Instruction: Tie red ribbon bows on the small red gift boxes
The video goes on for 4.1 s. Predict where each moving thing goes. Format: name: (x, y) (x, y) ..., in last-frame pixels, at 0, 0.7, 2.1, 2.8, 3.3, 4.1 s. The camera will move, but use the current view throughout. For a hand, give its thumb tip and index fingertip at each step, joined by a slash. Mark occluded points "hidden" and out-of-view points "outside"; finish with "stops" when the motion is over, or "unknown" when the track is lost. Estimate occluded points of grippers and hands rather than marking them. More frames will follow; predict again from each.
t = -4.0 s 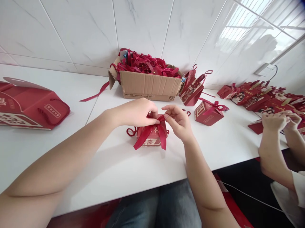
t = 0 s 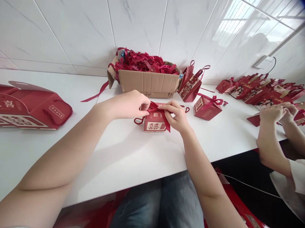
left hand: (147, 114)/(143, 114) (150, 114)/(147, 117) (159, 112)/(159, 111) (159, 108)/(157, 106) (151, 104)/(149, 103) (150, 102)/(148, 96)
right hand: (167, 110)/(158, 109) (169, 109)/(159, 105) (171, 109)/(171, 105) (170, 109)/(169, 103) (169, 110)/(157, 105) (169, 110)/(162, 105)

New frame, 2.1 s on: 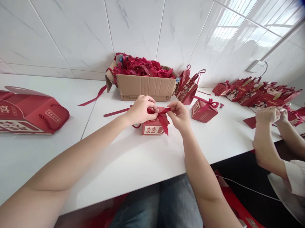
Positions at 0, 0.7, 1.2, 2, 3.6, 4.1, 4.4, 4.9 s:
small red gift box: (153, 124) (153, 123) (153, 122) (152, 122) (152, 120) (156, 108) (154, 107) (156, 104)
red satin ribbon: (159, 113) (158, 111) (153, 111) (154, 111) (153, 111) (158, 106) (155, 106) (156, 102)
left hand: (157, 115)/(157, 115) (156, 111)/(155, 110) (148, 108)/(146, 106) (147, 106)/(146, 100) (140, 134)/(146, 118) (152, 123)/(148, 105) unknown
right hand: (169, 112)/(169, 108) (167, 113)/(167, 106) (166, 113)/(154, 109) (166, 113)/(160, 108) (160, 133)/(161, 100) (156, 119)/(159, 107) (158, 116)/(160, 104) (163, 113)/(164, 109)

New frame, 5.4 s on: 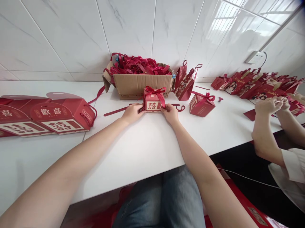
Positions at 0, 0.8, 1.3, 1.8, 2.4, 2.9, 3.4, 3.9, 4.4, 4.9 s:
small red gift box: (154, 102) (160, 101) (209, 126) (197, 94) (193, 91) stops
red satin ribbon: (155, 92) (164, 91) (218, 122) (205, 91) (199, 84) stops
small red gift box: (65, 115) (65, 115) (65, 115) (65, 115) (65, 115) (63, 117) (119, 113) (157, 110) (153, 112) (153, 112)
left hand: (146, 111)/(145, 110) (148, 113)/(148, 104) (148, 114)/(147, 108) (148, 113)/(147, 108) (148, 114)/(148, 109) (148, 114)/(148, 110) (148, 113)/(146, 104) (145, 110)/(144, 103) stops
right hand: (161, 108)/(163, 108) (164, 108)/(171, 107) (202, 135)/(211, 140) (195, 102)/(202, 103) (196, 93)/(191, 90) (64, 130)/(77, 90) unknown

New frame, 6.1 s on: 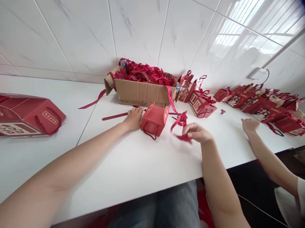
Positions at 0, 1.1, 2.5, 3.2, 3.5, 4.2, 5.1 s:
red satin ribbon: (181, 127) (180, 129) (181, 121) (178, 121) (177, 121) (175, 125) (173, 125)
left hand: (147, 120)/(147, 110) (147, 121)/(147, 110) (147, 121)/(147, 110) (148, 120)/(147, 110) (144, 115)/(145, 110) (146, 108)/(146, 109) (147, 109)/(148, 110)
right hand: (185, 133)/(182, 132) (177, 118)/(177, 120) (176, 113)/(176, 111) (171, 112)/(169, 112) (169, 111)/(165, 108) (164, 112)/(157, 113) (159, 108)/(154, 108)

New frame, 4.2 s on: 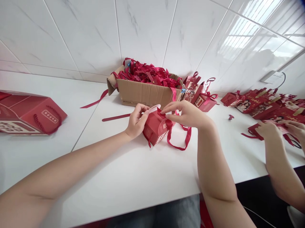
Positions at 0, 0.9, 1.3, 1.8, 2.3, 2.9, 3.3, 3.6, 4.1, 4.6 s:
red satin ribbon: (179, 132) (177, 132) (178, 132) (179, 132) (152, 106) (165, 119) (162, 117) (157, 115) (161, 111) (164, 111)
left hand: (148, 110)/(148, 112) (150, 113)/(150, 113) (153, 108)/(155, 111) (157, 109)/(155, 112) (131, 73)/(128, 79) (152, 115)/(157, 106) (152, 106)/(151, 101) (142, 94)/(138, 95) (153, 118)/(150, 123) (152, 100)/(152, 100)
right hand: (168, 116)/(160, 117) (162, 112)/(156, 111) (163, 116)/(158, 114) (160, 113)/(162, 111) (161, 106)/(156, 100) (175, 132)/(178, 125) (173, 127)/(174, 121) (180, 138)/(181, 139) (174, 142)/(169, 133) (176, 122)/(173, 103)

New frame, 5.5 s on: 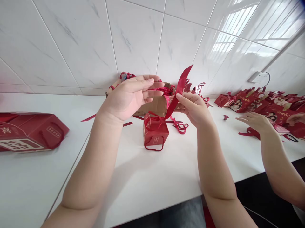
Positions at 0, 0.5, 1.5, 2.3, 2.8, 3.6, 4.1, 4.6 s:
small red gift box: (155, 131) (155, 131) (160, 137) (158, 137) (160, 136) (159, 140) (170, 141) (168, 142)
red satin ribbon: (175, 99) (175, 103) (174, 102) (173, 107) (178, 103) (183, 105) (191, 103) (193, 103)
left hand: (154, 81)/(159, 87) (154, 121)/(146, 123) (172, 103)/(165, 101) (159, 76)/(155, 75) (162, 79)/(152, 76) (173, 92)/(180, 73) (168, 82)/(170, 66) (170, 90)/(176, 72)
right hand: (176, 93)/(169, 99) (180, 92)/(173, 97) (180, 91)/(176, 98) (179, 90)/(171, 97) (190, 84)/(177, 93) (199, 81)/(184, 94) (208, 80)/(190, 89) (210, 79)/(194, 84)

